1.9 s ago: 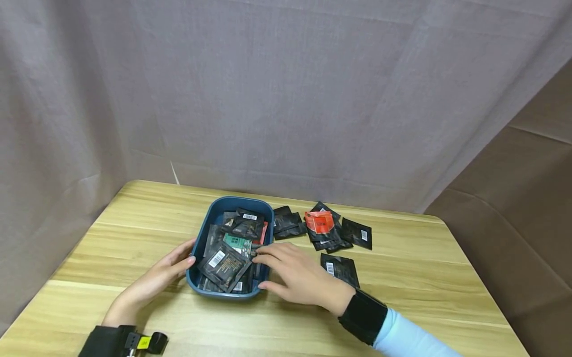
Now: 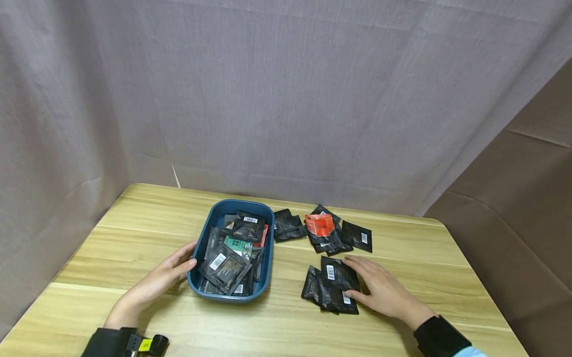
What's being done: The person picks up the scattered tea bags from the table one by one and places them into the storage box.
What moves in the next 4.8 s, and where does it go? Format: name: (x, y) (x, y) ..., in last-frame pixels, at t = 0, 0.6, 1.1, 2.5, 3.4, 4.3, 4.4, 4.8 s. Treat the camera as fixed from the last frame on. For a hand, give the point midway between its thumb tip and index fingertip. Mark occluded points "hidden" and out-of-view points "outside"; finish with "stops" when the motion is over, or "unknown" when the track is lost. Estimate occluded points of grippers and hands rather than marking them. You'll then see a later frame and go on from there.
black tea bag with barcode: (339, 273) (339, 273) (338, 269) (247, 254) (225, 270) (226, 275) stops
right hand: (352, 273) (349, 272) (346, 269) (259, 254) (235, 267) (239, 267) (242, 267) (255, 268)

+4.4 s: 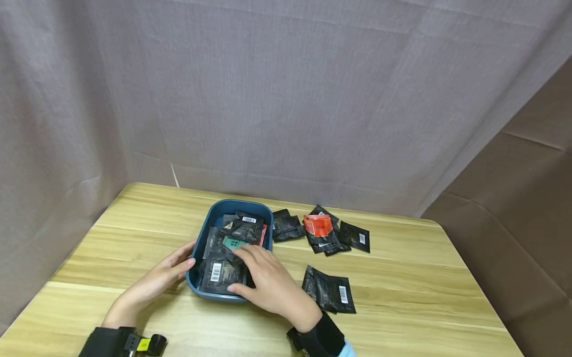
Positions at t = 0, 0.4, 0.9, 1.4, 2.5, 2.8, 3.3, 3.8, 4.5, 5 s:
black tea bag with orange-red front: (339, 295) (339, 295) (339, 295) hidden (339, 293) (338, 294) (335, 291) (335, 286) (330, 275) (301, 254)
right hand: (241, 267) (254, 268) (281, 269) (300, 274) (340, 288) (340, 290) (343, 289) (344, 284) (341, 271) (314, 254)

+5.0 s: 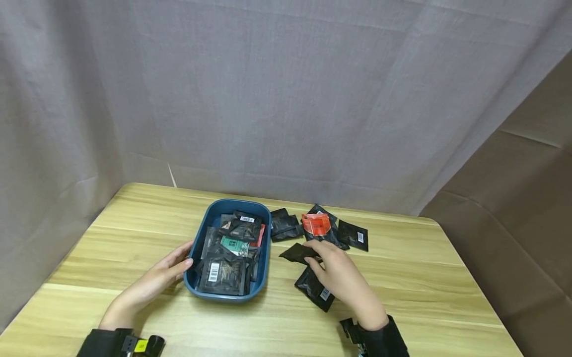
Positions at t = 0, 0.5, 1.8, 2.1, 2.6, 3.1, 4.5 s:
black tea bag with orange-red front: (299, 254) (252, 253) (219, 274) (222, 274) stops
black tea bag with barcode: (313, 288) (313, 288) (313, 288) (313, 288) (309, 283) (307, 281) (308, 271)
right hand: (312, 253) (262, 253) (229, 270) (239, 261) (280, 246) (309, 269) (313, 269)

